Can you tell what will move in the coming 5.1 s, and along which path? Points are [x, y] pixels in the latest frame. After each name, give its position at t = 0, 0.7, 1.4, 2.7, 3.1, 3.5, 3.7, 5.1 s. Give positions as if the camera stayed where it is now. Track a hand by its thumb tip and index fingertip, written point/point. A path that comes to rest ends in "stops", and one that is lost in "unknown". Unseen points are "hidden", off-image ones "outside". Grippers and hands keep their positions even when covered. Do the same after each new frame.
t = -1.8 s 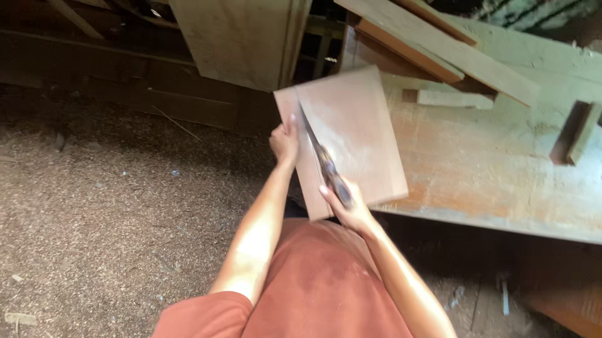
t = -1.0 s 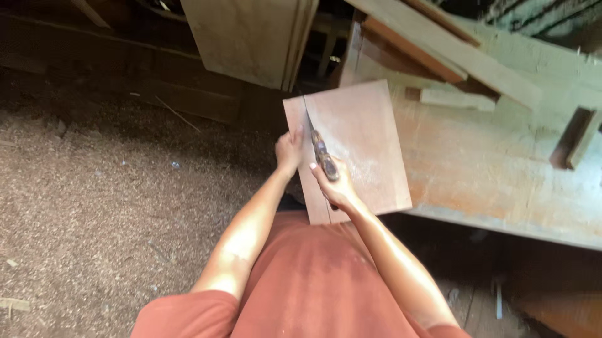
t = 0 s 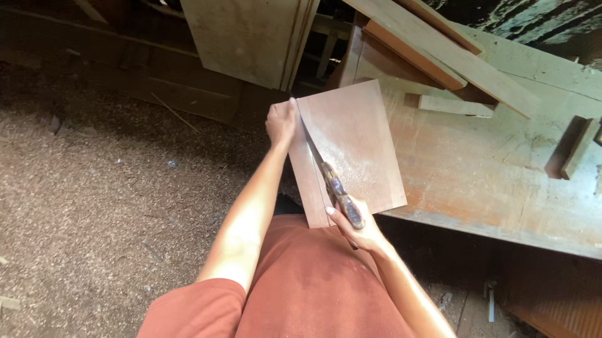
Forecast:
hand saw with worn wooden handle: [327, 171] [329, 170] [329, 158] [319, 132] [328, 157] [320, 132] [325, 138] [315, 144]
left hand: [293, 99]/[286, 107] [306, 87]/[296, 99] [319, 94]/[306, 110] [329, 88]/[312, 99] [326, 86]/[307, 102] [339, 93]/[318, 104] [341, 99]/[323, 108] [325, 96]/[310, 111]
right hand: [328, 210]/[340, 218] [329, 210]/[342, 217] [334, 193]/[345, 202] [317, 160]/[321, 169] [326, 194]/[331, 199] [316, 157]/[321, 163] [321, 167]/[323, 176] [312, 170]/[319, 177]

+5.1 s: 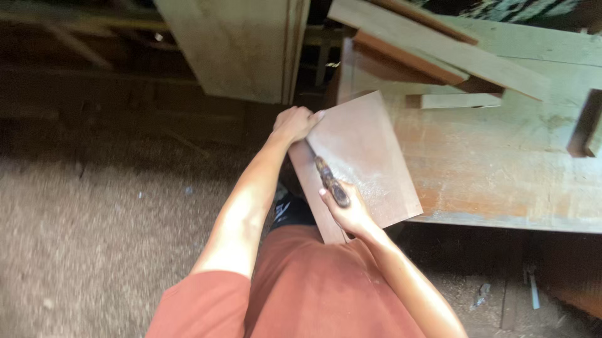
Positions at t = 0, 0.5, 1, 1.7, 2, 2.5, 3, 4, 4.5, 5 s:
hand saw with worn wooden handle: [321, 165] [328, 170] [342, 197] [335, 195] [324, 167] [327, 178] [339, 196] [342, 197] [328, 192] [329, 182]
pinkish square plywood board: [353, 166] [355, 163] [349, 160] [348, 165] [349, 160] [348, 160] [347, 160] [343, 155] [338, 161] [345, 156]
left hand: [325, 113]/[312, 129] [326, 109]/[314, 120] [317, 110]/[302, 130] [316, 113]/[303, 127] [316, 109]/[302, 130] [313, 109]/[301, 123] [314, 110]/[300, 130] [309, 106]/[294, 127] [300, 113]/[291, 127] [310, 107]/[296, 127]
right hand: [321, 192]/[329, 197] [327, 199]/[333, 202] [353, 239]/[353, 235] [347, 233]/[348, 231] [333, 194]/[339, 200] [335, 212]/[337, 206] [352, 240]/[357, 241] [357, 236]/[362, 234] [340, 228]/[344, 229] [340, 218]/[342, 216]

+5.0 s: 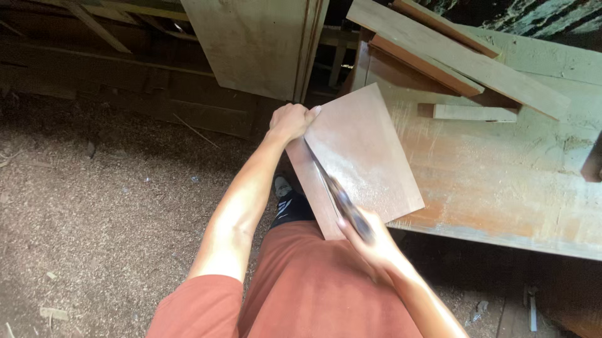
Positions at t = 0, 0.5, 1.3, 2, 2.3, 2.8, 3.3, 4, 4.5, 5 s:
hand saw with worn wooden handle: [333, 185] [334, 199] [326, 172] [322, 170] [333, 193] [321, 161] [350, 209] [345, 211] [321, 177] [316, 170]
left hand: [320, 109]/[305, 127] [312, 114]/[301, 127] [326, 113]/[309, 126] [321, 108]/[306, 128] [315, 103]/[299, 124] [323, 106]/[308, 126] [316, 105]/[300, 128] [305, 106]/[291, 130] [313, 108]/[299, 128] [312, 108]/[299, 127]
right hand: [341, 222]/[343, 220] [343, 235]/[343, 231] [326, 203]/[331, 201] [325, 201]/[331, 204] [341, 237]/[342, 230] [324, 191]/[331, 193] [364, 254]/[369, 252] [357, 257]/[360, 247] [324, 212]/[328, 205] [320, 202]/[327, 205]

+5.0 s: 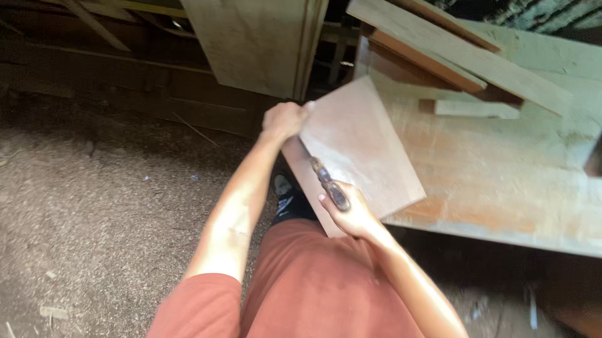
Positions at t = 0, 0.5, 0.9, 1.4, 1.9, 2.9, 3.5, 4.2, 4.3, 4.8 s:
hand saw with worn wooden handle: [317, 165] [329, 183] [337, 212] [318, 190] [317, 169] [337, 209] [341, 200] [343, 197] [338, 177] [337, 194]
pinkish square plywood board: [349, 157] [351, 156] [338, 157] [345, 157] [352, 158] [334, 151] [344, 148] [340, 141] [348, 136] [343, 145]
left hand: [313, 103]/[300, 123] [313, 105]/[300, 127] [294, 108]/[285, 126] [299, 110]/[290, 129] [314, 105]/[301, 123] [289, 104]/[278, 123] [298, 99]/[285, 124] [295, 93]/[288, 110] [304, 87]/[293, 107] [300, 95]/[288, 115]
right hand: [322, 198]/[328, 201] [337, 220]/[338, 217] [352, 258]/[346, 246] [328, 226]/[330, 222] [321, 202]/[327, 199] [354, 256]/[349, 239] [352, 241]/[348, 233] [358, 240]/[363, 238] [353, 218]/[358, 220] [348, 234]/[358, 235]

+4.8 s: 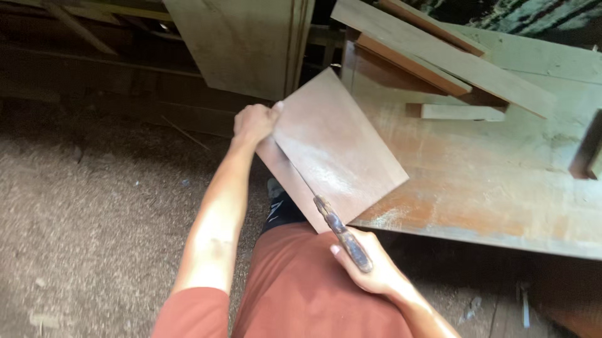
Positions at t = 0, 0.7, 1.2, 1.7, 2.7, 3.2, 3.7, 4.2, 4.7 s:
hand saw with worn wooden handle: [321, 204] [327, 200] [330, 199] [323, 193] [327, 181] [312, 183] [321, 181] [319, 173] [326, 171]
pinkish square plywood board: [328, 152] [330, 146] [336, 151] [342, 157] [347, 163] [346, 166] [343, 166] [346, 166] [351, 167]
left hand: [284, 102]/[272, 123] [282, 102]/[271, 121] [273, 147]/[271, 152] [289, 132]/[295, 140] [299, 114]/[299, 124] [296, 118]/[300, 132] [299, 136]/[301, 144] [302, 140]/[302, 147] [309, 133]/[308, 147]
right hand: [332, 244]/[342, 244] [345, 245]/[350, 243] [337, 244]/[349, 250] [318, 245]/[332, 251] [321, 223]/[330, 230] [304, 222]/[311, 228] [316, 220]/[324, 232] [313, 206]/[318, 215] [316, 206]/[323, 214]

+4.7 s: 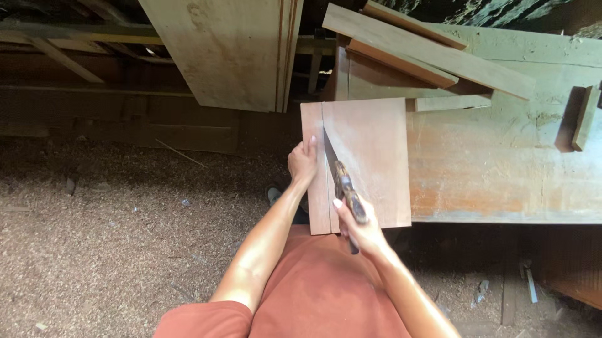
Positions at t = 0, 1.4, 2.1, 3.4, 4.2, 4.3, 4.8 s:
hand saw with worn wooden handle: [340, 170] [343, 170] [338, 166] [337, 142] [342, 149] stops
pinkish square plywood board: [357, 165] [358, 158] [358, 157] [360, 147] stops
left hand: [313, 137]/[313, 151] [371, 210]/[339, 187] [359, 199]/[350, 210] [360, 168]/[358, 182] [370, 174]/[365, 185] stops
right hand: [335, 204]/[342, 211] [360, 157]/[372, 129] [340, 119]/[351, 92] [333, 117]/[345, 86] [333, 115]/[343, 91] [333, 114]/[344, 90] [327, 95]/[330, 96]

